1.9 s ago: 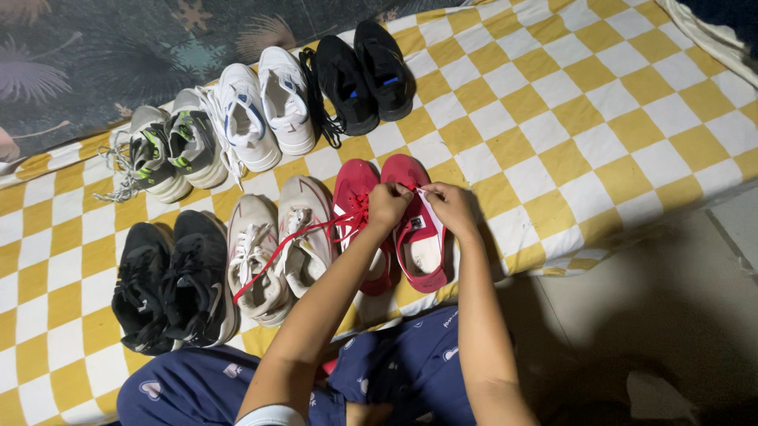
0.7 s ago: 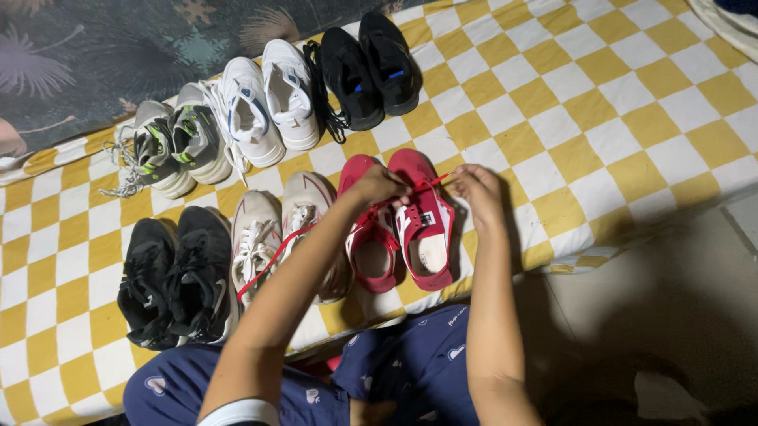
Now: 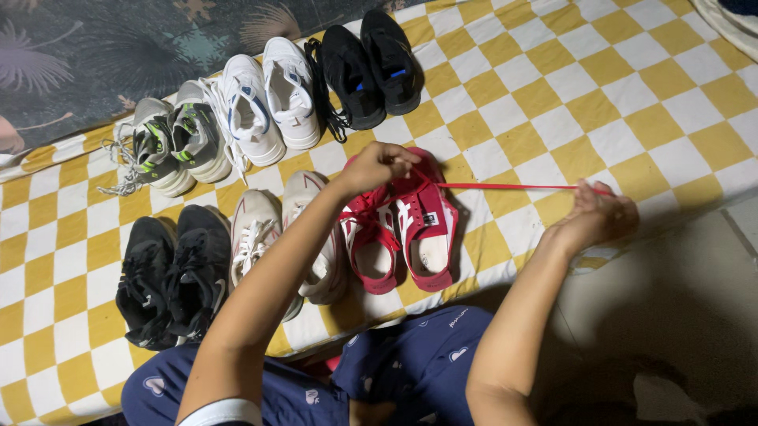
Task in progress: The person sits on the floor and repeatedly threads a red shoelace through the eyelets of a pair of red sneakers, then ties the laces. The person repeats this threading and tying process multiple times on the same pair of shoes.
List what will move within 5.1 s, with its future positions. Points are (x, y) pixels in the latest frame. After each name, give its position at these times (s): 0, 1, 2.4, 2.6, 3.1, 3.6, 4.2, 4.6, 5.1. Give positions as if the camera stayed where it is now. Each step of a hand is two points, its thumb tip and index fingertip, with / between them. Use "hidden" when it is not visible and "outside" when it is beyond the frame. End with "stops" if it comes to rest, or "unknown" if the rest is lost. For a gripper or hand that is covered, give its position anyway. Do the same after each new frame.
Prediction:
red shoelace: (497, 187) (487, 192) (445, 182) (449, 179) (454, 176) (455, 175) (454, 180) (472, 171) (527, 162)
left hand: (406, 165)/(417, 162) (397, 191)/(396, 184) (401, 178)/(399, 174) (403, 184)/(401, 182) (407, 186)/(403, 176) (405, 210)/(391, 177) (387, 206)/(387, 192) stops
right hand: (621, 198)/(624, 197) (432, 186)/(431, 176) (451, 176)/(457, 180) (460, 170)/(467, 176) (476, 163)/(481, 173) (473, 166)/(481, 177) (485, 174)/(483, 187) (543, 155)/(538, 171) (744, 116)/(713, 160)

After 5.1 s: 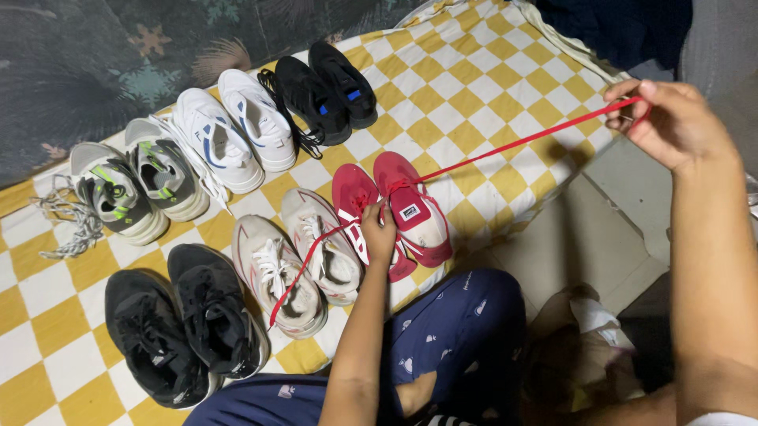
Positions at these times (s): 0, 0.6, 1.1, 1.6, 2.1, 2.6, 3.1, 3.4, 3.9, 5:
red shoelace: (521, 142) (504, 118) (417, 188) (420, 194) (417, 190) (416, 192) (402, 198) (380, 204) (334, 228) (342, 228)
left hand: (387, 209)/(386, 200) (394, 214)/(394, 202) (395, 212)/(394, 201) (396, 210)/(395, 199) (396, 210)/(395, 199) (396, 207)/(395, 199) (382, 199)/(381, 202) (335, 202)/(334, 204) (244, 261)/(242, 263) (269, 298)/(254, 282)
right hand: (648, 90)/(639, 116) (646, 18)/(630, 29) (425, 184)/(419, 181) (405, 205)/(406, 198) (407, 191)/(410, 192) (402, 193)/(403, 192) (410, 194)/(407, 194) (418, 195)/(415, 194) (416, 183)/(414, 185) (417, 207)/(410, 184)

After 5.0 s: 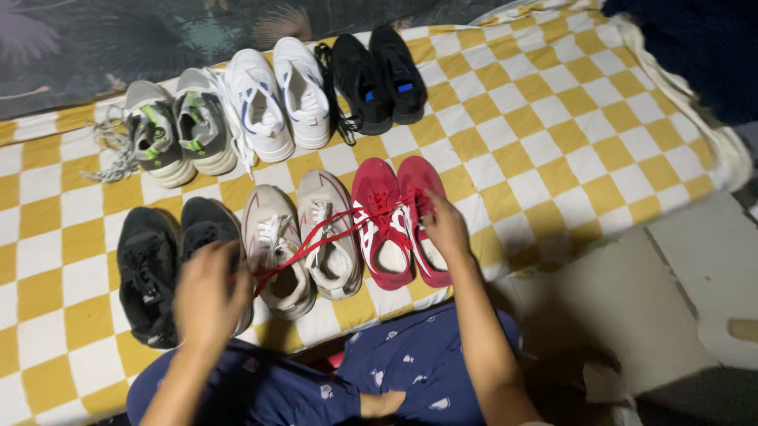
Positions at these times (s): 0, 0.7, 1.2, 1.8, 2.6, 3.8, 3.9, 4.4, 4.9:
red shoelace: (338, 220) (357, 213) (354, 211) (357, 213) (395, 192) (342, 228) (351, 229) (401, 202) (424, 196)
left hand: (246, 269)/(237, 250) (402, 203)/(404, 197) (402, 200)/(394, 199) (395, 200)/(384, 197) (394, 177)/(395, 189) (222, 240)/(252, 244) (248, 211)/(285, 210) (386, 185)/(396, 177) (416, 200)/(426, 187)
right hand: (432, 216)/(432, 191) (440, 216)/(420, 198) (439, 220)/(418, 201) (442, 217)/(423, 199) (440, 203)/(439, 196) (441, 198)/(436, 191) stops

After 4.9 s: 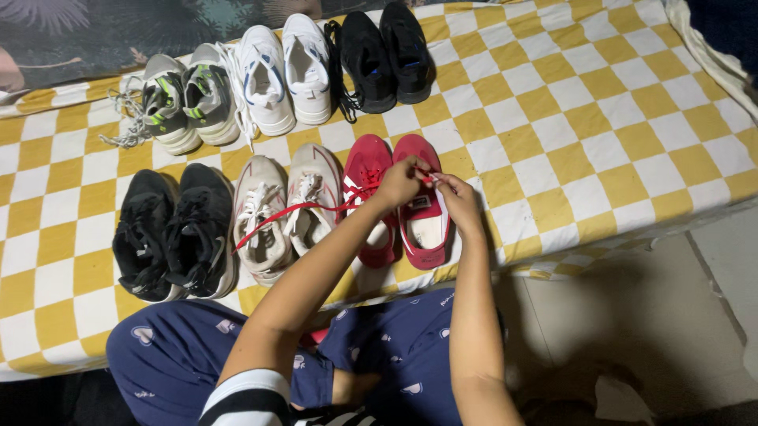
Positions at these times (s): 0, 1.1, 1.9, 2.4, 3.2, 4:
red shoelace: (423, 179) (421, 175) (427, 184) (477, 157) (545, 135) (553, 151)
left hand: (414, 182)/(425, 171) (420, 178)/(418, 176) (421, 179)/(422, 178) (413, 164)/(418, 168) (432, 163)/(443, 158) (367, 169)/(374, 159)
right hand: (438, 184)/(432, 175) (438, 182)/(431, 175) (437, 181)/(434, 179) (525, 134)/(525, 134) (727, 74)/(736, 71) outside

